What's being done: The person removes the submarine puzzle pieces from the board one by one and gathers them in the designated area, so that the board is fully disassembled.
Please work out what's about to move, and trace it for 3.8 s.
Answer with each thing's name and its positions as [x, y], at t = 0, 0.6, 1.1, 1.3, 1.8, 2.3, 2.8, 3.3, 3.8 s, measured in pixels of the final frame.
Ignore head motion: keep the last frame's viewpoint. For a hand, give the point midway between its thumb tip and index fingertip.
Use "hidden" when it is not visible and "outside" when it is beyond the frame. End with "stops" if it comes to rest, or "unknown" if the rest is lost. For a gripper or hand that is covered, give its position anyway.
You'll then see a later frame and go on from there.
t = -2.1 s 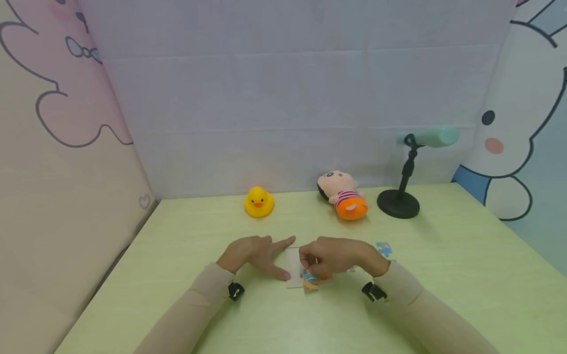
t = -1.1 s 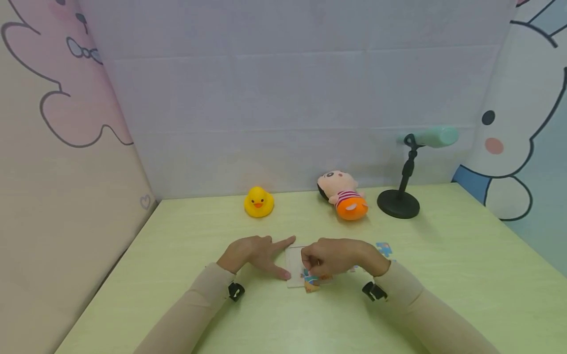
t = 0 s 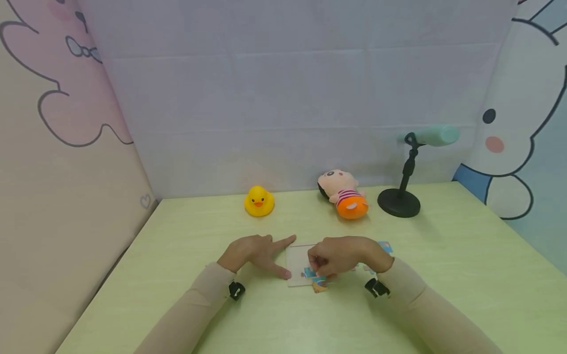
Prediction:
orange and blue corner puzzle piece: [319, 285] [328, 283] [339, 283] [342, 282] [351, 284] stops
right hand: [317, 275] [326, 273] [336, 271] [342, 271] [351, 274] [349, 273] [331, 264] [317, 268] [310, 273]

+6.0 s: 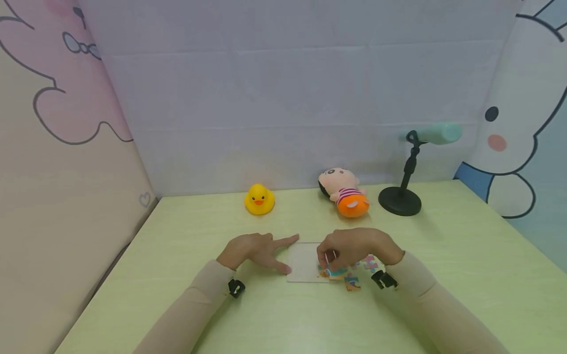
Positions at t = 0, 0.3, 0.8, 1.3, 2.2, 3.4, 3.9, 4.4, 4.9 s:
blue edge puzzle piece: [335, 273] [338, 274] [354, 277] [370, 280] [375, 282] stops
right hand: [327, 270] [328, 272] [344, 272] [358, 277] [368, 281] [344, 270] [329, 267] [327, 271] [328, 264]

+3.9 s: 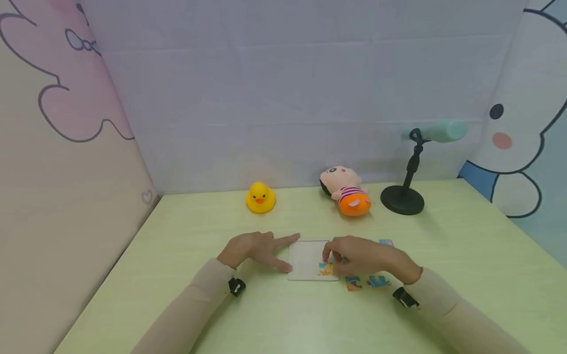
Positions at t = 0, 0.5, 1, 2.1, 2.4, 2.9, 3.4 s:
yellow corner puzzle piece: [326, 268] [327, 271] [327, 270] [351, 267] [360, 265] [375, 265] [394, 276]
right hand: [329, 266] [327, 271] [328, 264] [348, 260] [357, 257] [371, 257] [389, 266]

